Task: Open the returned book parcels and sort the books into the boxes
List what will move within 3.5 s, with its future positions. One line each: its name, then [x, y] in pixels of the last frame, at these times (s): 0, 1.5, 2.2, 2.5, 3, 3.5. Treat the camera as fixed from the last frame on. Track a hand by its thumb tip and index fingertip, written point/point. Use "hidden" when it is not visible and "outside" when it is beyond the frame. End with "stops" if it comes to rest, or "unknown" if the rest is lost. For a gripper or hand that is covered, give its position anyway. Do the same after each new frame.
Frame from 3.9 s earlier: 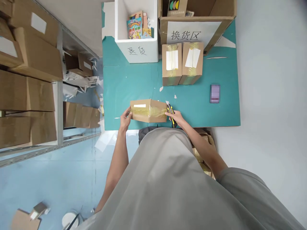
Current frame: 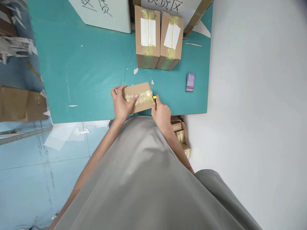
small taped cardboard parcel: [138, 98] [117, 103] [150, 99] [151, 97] stops
yellow and black utility knife: [155, 101] [147, 103] [172, 96] [153, 97] [143, 96] [147, 96]
left hand: [140, 97]/[128, 87] [95, 103]/[87, 96] [130, 97]/[129, 91] [138, 106]/[136, 95] [137, 104]/[136, 92] [137, 103]/[136, 91]
right hand: [155, 104]/[157, 96] [143, 98]/[144, 100] [171, 98]/[172, 96] [153, 99]/[152, 94] [144, 98]/[141, 93] [152, 96]/[147, 93]

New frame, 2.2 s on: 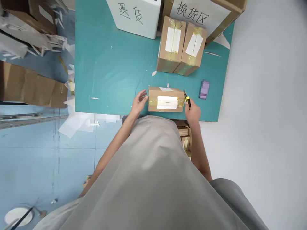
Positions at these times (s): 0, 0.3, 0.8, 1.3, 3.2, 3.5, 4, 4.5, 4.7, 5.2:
small taped cardboard parcel: [166, 100] [167, 98] [167, 97] [167, 96] [154, 97] [153, 96] [153, 96] [152, 94] [152, 95] [153, 97]
yellow and black utility knife: [188, 100] [170, 99] [161, 97] [164, 97] [175, 97] [172, 96] [145, 103] [141, 102] [141, 107] [164, 105]
left hand: [148, 97]/[147, 91] [155, 105]/[154, 95] [153, 104]/[154, 93] [154, 103]/[154, 92] [144, 103]/[143, 94] [138, 92]/[136, 89] [139, 92]/[137, 89] [138, 90]/[136, 88] [138, 91]/[136, 89] [140, 92]/[135, 86]
right hand: [186, 102]/[186, 100] [170, 101]/[169, 96] [161, 99]/[159, 94] [169, 98]/[164, 95] [169, 98]/[171, 100] [167, 97]/[169, 98] [148, 108]/[145, 96] [144, 110]/[142, 98] [147, 114]/[143, 104] [164, 108]/[163, 96]

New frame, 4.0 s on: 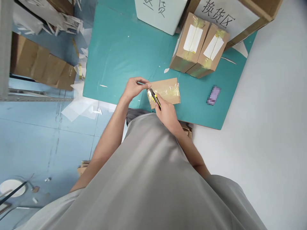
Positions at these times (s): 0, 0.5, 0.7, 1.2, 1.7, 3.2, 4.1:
yellow and black utility knife: [156, 99] [152, 97] [151, 102] [175, 104] [183, 100] [181, 100] [182, 111]
left hand: [152, 86]/[149, 84] [150, 85]/[149, 83] [151, 85]/[148, 83] [152, 87]/[148, 80] [166, 97]/[161, 81] stops
right hand: [158, 104]/[157, 92] [154, 105]/[153, 93] [156, 110]/[153, 99] [174, 107]/[176, 95] [183, 104]/[186, 97] [184, 108]/[186, 95] [184, 114]/[185, 104]

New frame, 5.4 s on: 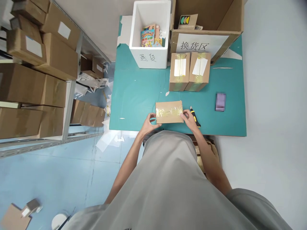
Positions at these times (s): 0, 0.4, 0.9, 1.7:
small taped cardboard parcel: [169, 112] [169, 110] [169, 111] [159, 112]
left hand: [160, 124]/[156, 115] [156, 118]/[157, 112] [156, 120]/[157, 110] [154, 124]/[148, 110]
right hand: [181, 114]/[182, 114] [181, 113]/[182, 113] [181, 114]/[181, 113] [171, 126]/[172, 112]

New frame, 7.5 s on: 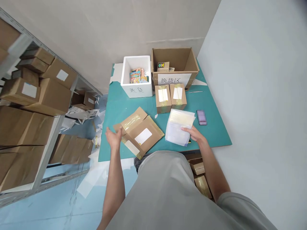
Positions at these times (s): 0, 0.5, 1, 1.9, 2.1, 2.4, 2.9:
yellow and blue children's book: [179, 127] [159, 130] [157, 134] [152, 138] [151, 138] [150, 137] [152, 133]
translucent white wrapping sheet: [179, 128] [159, 130] [145, 133] [148, 138] [147, 138] [145, 138] [138, 127]
left hand: [123, 127]/[113, 126] [164, 140]/[154, 127] [137, 137]/[133, 131] [140, 138]/[144, 135] [141, 139]/[139, 136] [143, 139]/[144, 139] [154, 141]/[152, 134]
right hand: [182, 129]/[180, 124] [159, 131]/[157, 128] [161, 133]/[158, 131] [156, 135]/[153, 134] [155, 135]/[152, 134] [154, 133]/[154, 130] [154, 131]/[154, 130]

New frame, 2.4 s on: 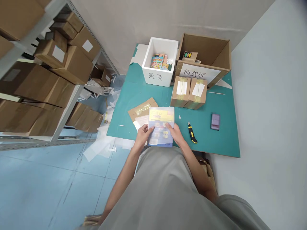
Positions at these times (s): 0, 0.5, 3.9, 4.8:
yellow and blue children's book: [161, 127] [164, 123] [144, 109] [146, 114]
translucent white wrapping sheet: [159, 125] [155, 113] [86, 103] [86, 103]
left hand: [155, 126]/[154, 126] [165, 131]/[163, 124] [139, 114]/[143, 113] [134, 119]/[138, 117]

